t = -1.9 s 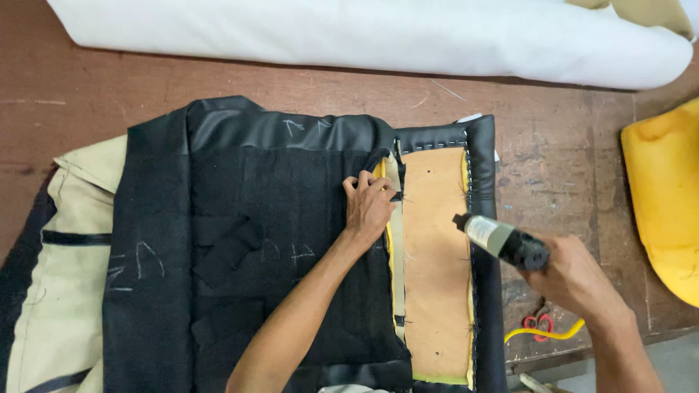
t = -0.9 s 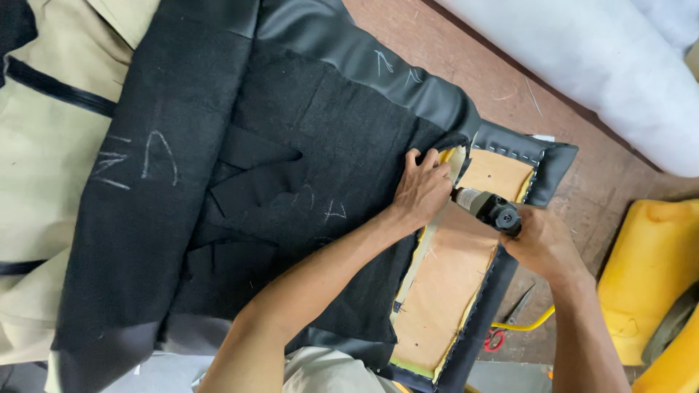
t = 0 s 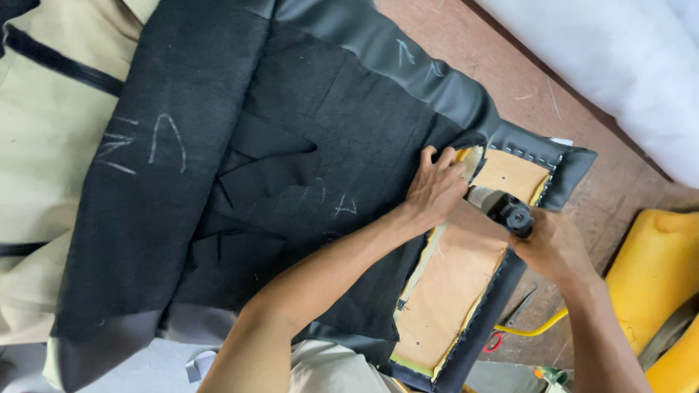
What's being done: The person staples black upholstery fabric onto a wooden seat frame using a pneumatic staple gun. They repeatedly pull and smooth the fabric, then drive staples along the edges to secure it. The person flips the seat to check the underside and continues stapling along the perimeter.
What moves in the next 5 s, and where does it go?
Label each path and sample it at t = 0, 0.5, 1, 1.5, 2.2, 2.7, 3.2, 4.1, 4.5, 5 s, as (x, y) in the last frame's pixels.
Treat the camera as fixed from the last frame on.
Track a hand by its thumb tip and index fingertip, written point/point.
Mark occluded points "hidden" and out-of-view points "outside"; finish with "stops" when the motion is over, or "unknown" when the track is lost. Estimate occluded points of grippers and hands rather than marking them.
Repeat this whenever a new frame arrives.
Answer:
wooden seat with black upholstery cover: (311, 188) (311, 190) (307, 182) (286, 166) (315, 208) (293, 202) outside (103, 55) (377, 220) (389, 268)
pneumatic staple gun: (505, 211) (502, 212) (514, 240) (511, 268) (471, 284) (467, 286) (467, 286) (467, 286) (478, 287) (552, 315)
left hand: (447, 192)/(452, 192) (447, 194)/(451, 195) (452, 181)/(452, 182) (448, 299)/(453, 293) (233, 272)/(250, 267) (261, 230)/(232, 202) outside outside (322, 315)/(259, 286) (455, 308)/(436, 292)
right hand: (515, 235)/(520, 225) (516, 233)/(518, 222) (523, 263)/(527, 243) (498, 282)/(511, 271) (435, 272)/(471, 264) (343, 264)/(342, 241) (318, 331)/(322, 270) (393, 289)/(407, 268) (441, 278)/(468, 266) (517, 303)/(545, 304)

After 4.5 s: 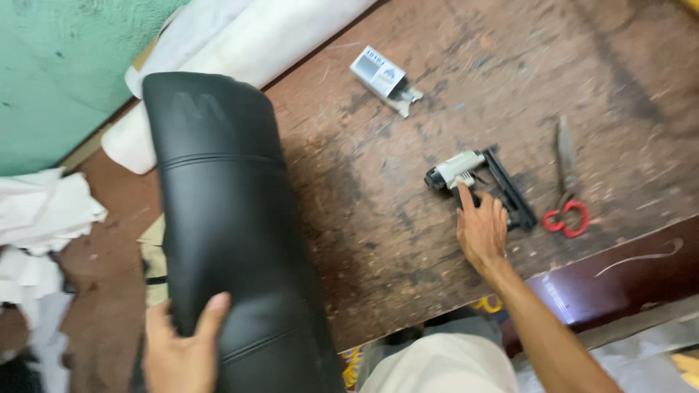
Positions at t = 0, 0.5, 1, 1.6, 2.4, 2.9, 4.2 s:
wooden seat with black upholstery cover: (235, 240) (268, 255) (295, 249) (299, 242) (293, 230) (290, 233) (290, 235)
pneumatic staple gun: (478, 188) (672, 103) (649, 109) (641, 96) (609, 104) stops
left hand: (221, 305)/(172, 308) (387, 235)/(348, 238) (476, 227)/(442, 203) (333, 123)/(319, 88) (293, 105)/(298, 100) (301, 107)/(300, 102) (299, 118)/(304, 110)
right hand: (459, 211)/(465, 179) (632, 139)/(662, 100) (626, 130)/(659, 94) (612, 130)/(643, 88) (416, 169)/(433, 137) (409, 174)/(426, 136) (408, 176)/(432, 137)

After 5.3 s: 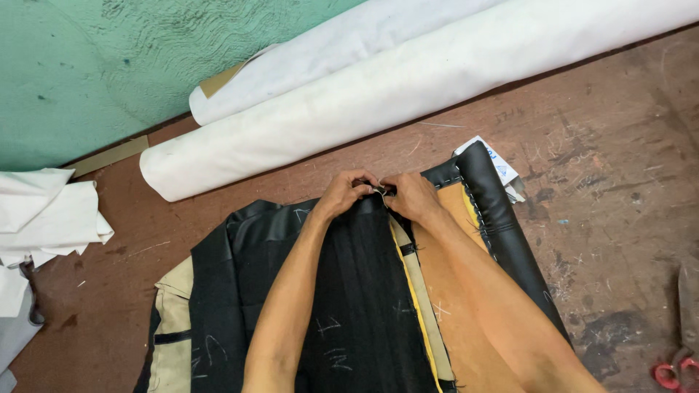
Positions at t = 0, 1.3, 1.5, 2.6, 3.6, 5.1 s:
wooden seat with black upholstery cover: (349, 306) (357, 303) (358, 302) (368, 299) (356, 299) (349, 304)
left hand: (372, 189)/(379, 185) (377, 192)/(380, 188) (374, 193)/(378, 189) (377, 201)/(379, 195) (379, 205)/(380, 197) (388, 196)/(389, 192)
right hand: (385, 198)/(380, 181) (389, 191)/(384, 184) (388, 192)/(385, 183) (394, 197)/(395, 179) (390, 204)/(396, 174) (400, 197)/(400, 171)

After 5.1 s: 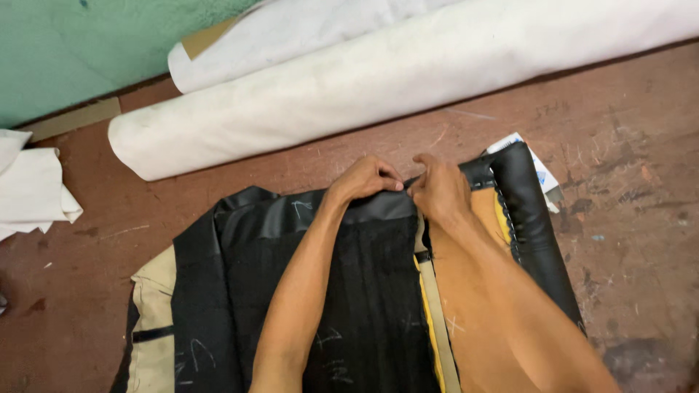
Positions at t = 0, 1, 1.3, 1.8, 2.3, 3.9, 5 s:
wooden seat with black upholstery cover: (349, 306) (346, 317) (345, 318) (345, 321) (347, 321) (343, 314) (337, 301)
left hand: (400, 187)/(401, 182) (404, 184)/(406, 179) (407, 185)/(406, 182) (405, 185)/(406, 180) (406, 187)/(405, 180) (405, 186)/(400, 180) (429, 185)/(422, 182)
right hand: (415, 191)/(417, 160) (404, 184)/(413, 144) (406, 177)/(414, 138) (404, 180)/(415, 137) (406, 174)/(413, 135) outside outside

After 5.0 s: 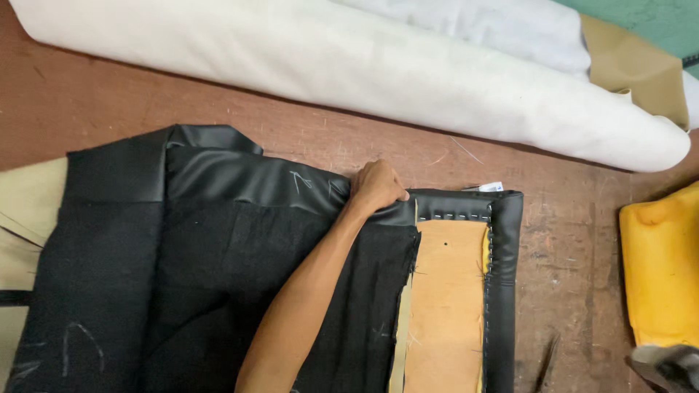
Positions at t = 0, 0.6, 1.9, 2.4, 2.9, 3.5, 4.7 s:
wooden seat with black upholstery cover: (268, 289) (279, 286) (279, 296) (283, 299) (281, 300) (262, 315) (277, 374)
pneumatic staple gun: (668, 369) (570, 266) (481, 209) (487, 207) (485, 208) (594, 321) (519, 307)
left hand: (406, 197)/(399, 191) (408, 200)/(407, 198) (408, 195)/(410, 194) (407, 193)/(408, 194) (407, 193)/(408, 191) (404, 218)/(402, 197) outside
right hand: (587, 367)/(603, 376) (571, 301)/(588, 299) (500, 237)/(511, 230) (510, 233)/(522, 228) (509, 232)/(513, 219) (605, 357)/(616, 342) (494, 312)/(526, 294)

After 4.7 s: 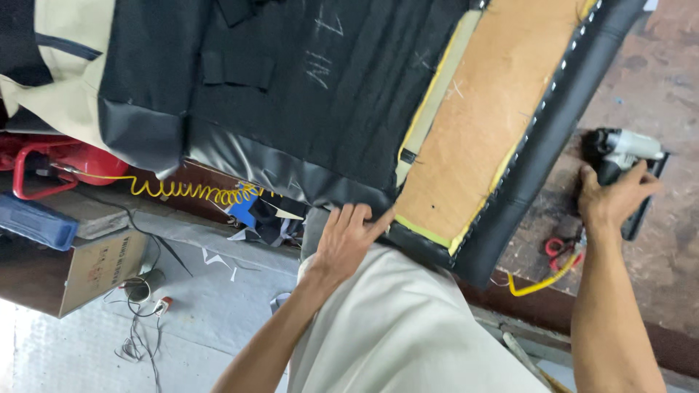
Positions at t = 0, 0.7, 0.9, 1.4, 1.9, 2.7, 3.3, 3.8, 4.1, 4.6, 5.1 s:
wooden seat with black upholstery cover: (322, 87) (314, 72) (313, 67) (313, 38) (337, 20) (349, 9) (362, 15) (355, 10) (353, 7) outside outside
pneumatic staple gun: (627, 169) (628, 165) (670, 193) (694, 228) hidden hidden hidden hidden hidden outside outside
left hand: (366, 233)/(389, 213) (360, 234)/(369, 220) (364, 233)/(367, 222) (366, 214)/(378, 195) (380, 188)/(391, 177) (386, 182)/(392, 181) (392, 185)/(399, 183) (393, 179)/(400, 176) (398, 177)/(406, 177) (380, 198)/(399, 186) (385, 191)/(401, 181)
right hand: (587, 170)/(647, 157) (595, 184)/(628, 175) (628, 207)/(663, 203) (660, 236)/(680, 233) unknown

